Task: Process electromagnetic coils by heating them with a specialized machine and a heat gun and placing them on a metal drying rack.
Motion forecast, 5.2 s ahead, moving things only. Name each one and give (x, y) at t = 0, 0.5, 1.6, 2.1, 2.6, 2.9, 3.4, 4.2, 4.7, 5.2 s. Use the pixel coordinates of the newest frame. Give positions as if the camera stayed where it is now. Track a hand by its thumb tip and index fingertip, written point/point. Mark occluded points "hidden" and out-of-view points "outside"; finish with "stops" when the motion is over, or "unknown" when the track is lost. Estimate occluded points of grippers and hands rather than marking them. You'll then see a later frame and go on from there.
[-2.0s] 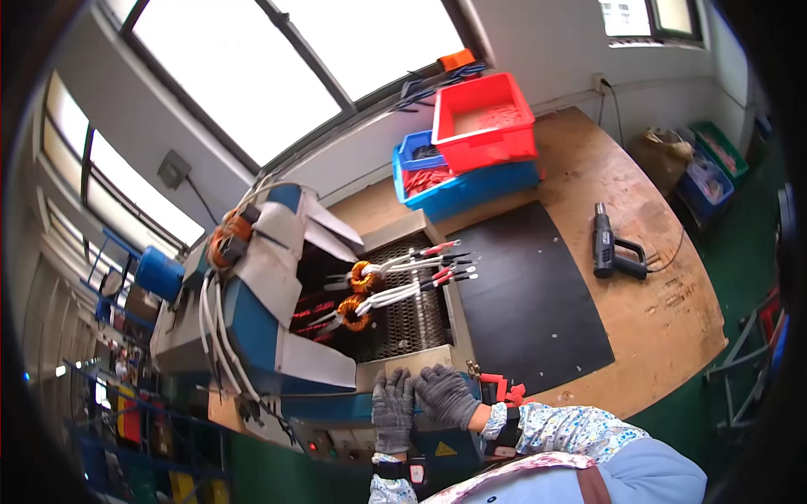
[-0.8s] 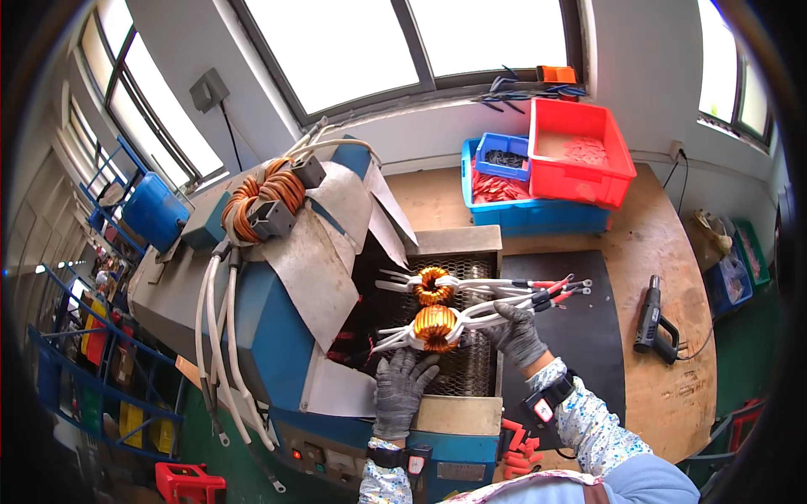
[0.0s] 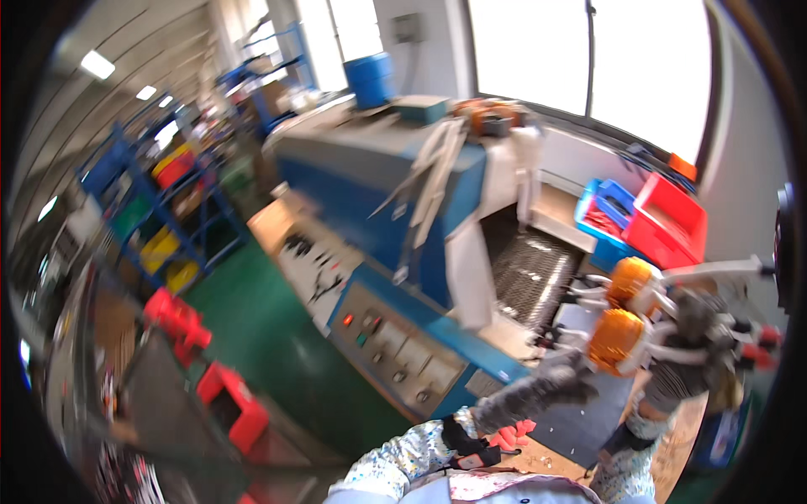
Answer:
pair of copper coils with white leads: (624, 315) outside (196, 498) (200, 498) (191, 495) (191, 495) hidden hidden hidden hidden
left hand: (566, 372)/(586, 355) outside/(405, 492) outside outside outside outside/(329, 498) (415, 426)/(422, 418) (461, 330)/(478, 322) (474, 315)/(488, 306) (463, 305)/(477, 298)
right hand: (723, 339)/(706, 334) (628, 423)/(604, 426) (186, 462)/(193, 465) (198, 460)/(203, 471) outside (394, 473)/(393, 468) (489, 367)/(491, 359) (494, 353)/(500, 353) (492, 348)/(498, 345) (503, 347)/(508, 343)

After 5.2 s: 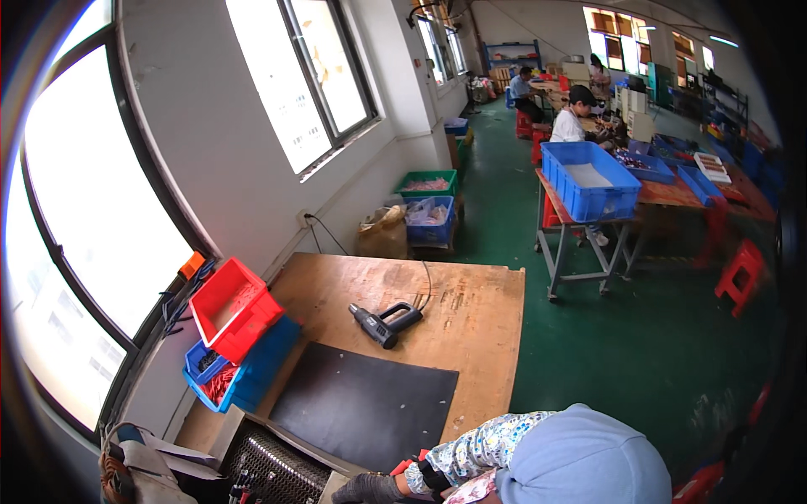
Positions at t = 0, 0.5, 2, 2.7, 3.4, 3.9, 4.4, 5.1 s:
pair of copper coils with white leads: (237, 491) (237, 491) (237, 491) (237, 491) (204, 503) (221, 503) outside outside
left hand: outside outside outside outside (248, 483)/(250, 474) (263, 471)/(260, 465) (266, 459)/(258, 451) (276, 454)/(269, 452)
right hand: outside outside/(345, 501) outside outside (274, 453)/(277, 451) (271, 446)/(273, 444) (273, 445)/(276, 445) (276, 439)/(277, 441)

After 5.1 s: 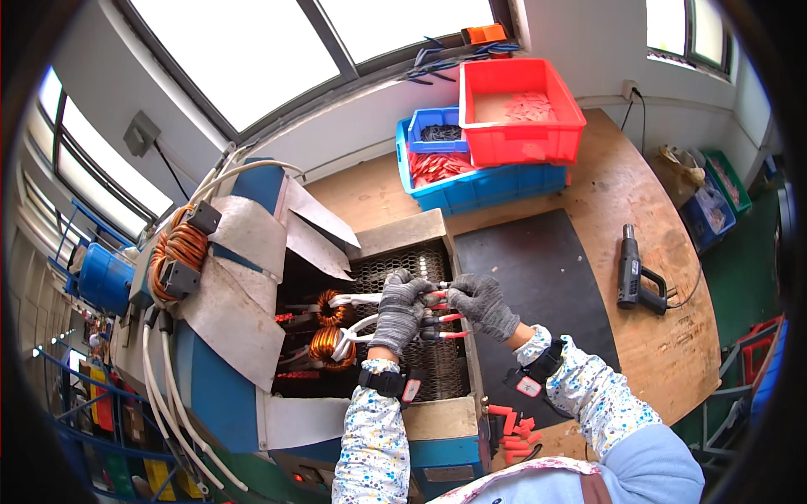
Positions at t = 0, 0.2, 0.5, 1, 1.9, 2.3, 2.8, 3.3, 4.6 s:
pair of copper coils with white leads: (330, 328) (335, 327) (336, 327) (345, 327) (354, 327) (347, 482) hidden hidden hidden
left hand: (431, 297)/(426, 289) (436, 298)/(431, 290) (409, 294)/(410, 285) (336, 402)/(345, 372) (335, 375)/(349, 355) (424, 402)/(443, 362) outside outside outside
right hand: (451, 293)/(449, 292) (456, 293)/(453, 293) (491, 292)/(491, 297) (429, 352)/(426, 336) (430, 257)/(424, 268) (671, 334)/(621, 334) unknown

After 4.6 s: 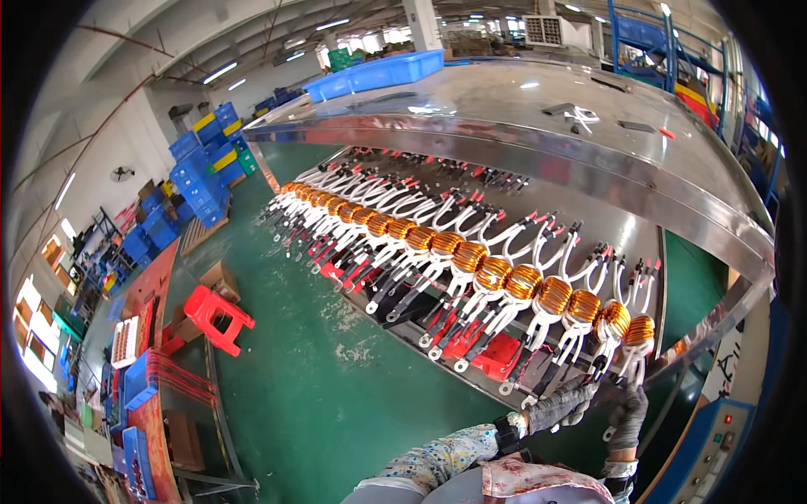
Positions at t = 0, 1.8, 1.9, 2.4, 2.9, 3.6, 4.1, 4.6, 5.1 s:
pair of copper coils with white leads: (625, 326) (584, 340) (584, 340) (584, 340) (584, 340) (584, 340) (584, 340) (584, 340) hidden
steel rack cart with shelves: (517, 208) (489, 211) (494, 207) (515, 211) (492, 230) (421, 222) (406, 211) (399, 224) (392, 200)
left hand: (594, 388)/(599, 389) (463, 400)/(474, 401) (456, 402)/(466, 406) (417, 476)/(428, 470) (399, 448)/(406, 436) (276, 351)/(293, 346) (384, 443)/(391, 440) unknown
right hand: (632, 382)/(628, 389) (692, 351)/(686, 338) (692, 352)/(686, 340) (613, 381)/(614, 380) (392, 439)/(391, 419) (625, 233)/(634, 218) (590, 241)/(594, 237) (497, 352)/(509, 340) (530, 496)/(534, 491)

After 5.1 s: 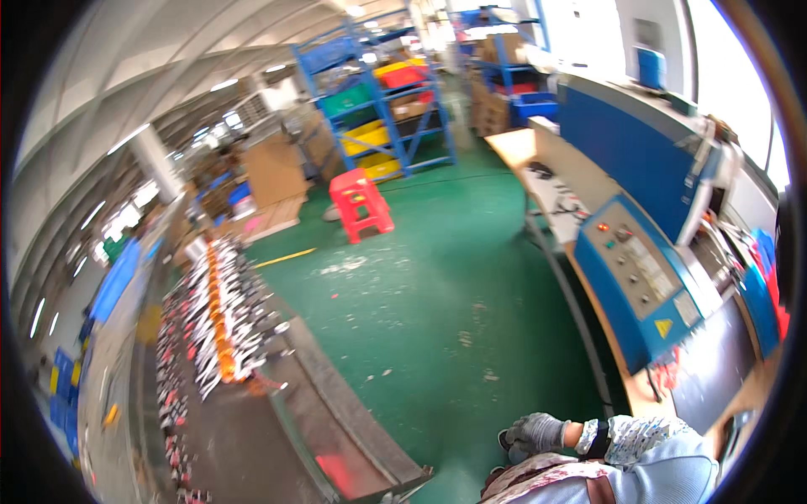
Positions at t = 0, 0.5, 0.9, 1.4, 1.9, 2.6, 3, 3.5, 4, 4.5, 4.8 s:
pair of copper coils with white leads: hidden (709, 225) (709, 225) (709, 225) (709, 225) (713, 240) (746, 231) hidden (717, 360) (540, 398) (428, 434)
right hand: (515, 446)/(514, 441) (528, 418)/(527, 411) (642, 326)/(644, 316) (688, 316)/(697, 301) (712, 289)/(709, 291) (740, 255)/(739, 256) (773, 248)/(770, 251) unknown

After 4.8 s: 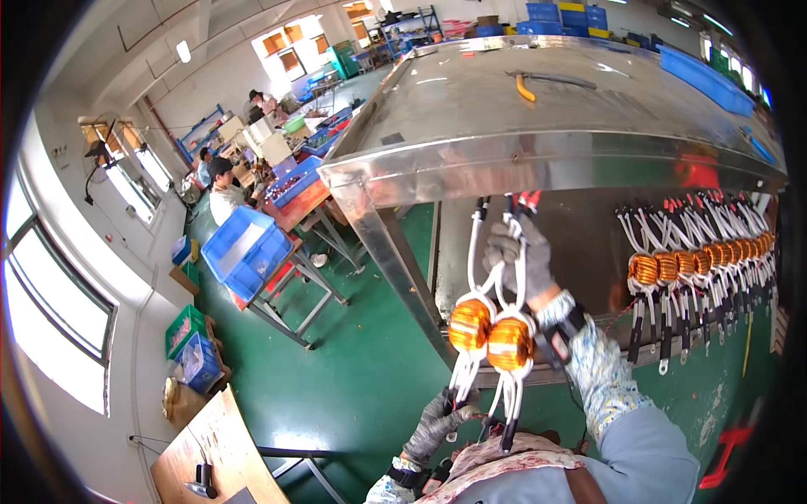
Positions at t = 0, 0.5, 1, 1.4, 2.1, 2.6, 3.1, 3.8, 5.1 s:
pair of copper coils with white leads: (490, 335) (475, 299) (474, 295) (470, 285) stops
steel rack cart with shelves: (561, 202) (561, 202) (561, 202) (561, 202) (561, 202) (561, 202) (687, 179) (676, 171) (706, 186)
left hand: (473, 406)/(475, 393) (465, 372)/(460, 366) (465, 380)/(464, 371) (458, 426)/(455, 405) (688, 409)/(693, 389) unknown
right hand: (524, 214)/(516, 236) (480, 277)/(486, 278) (502, 266)/(499, 268) (506, 327)/(513, 306) (730, 408)/(725, 403) unknown

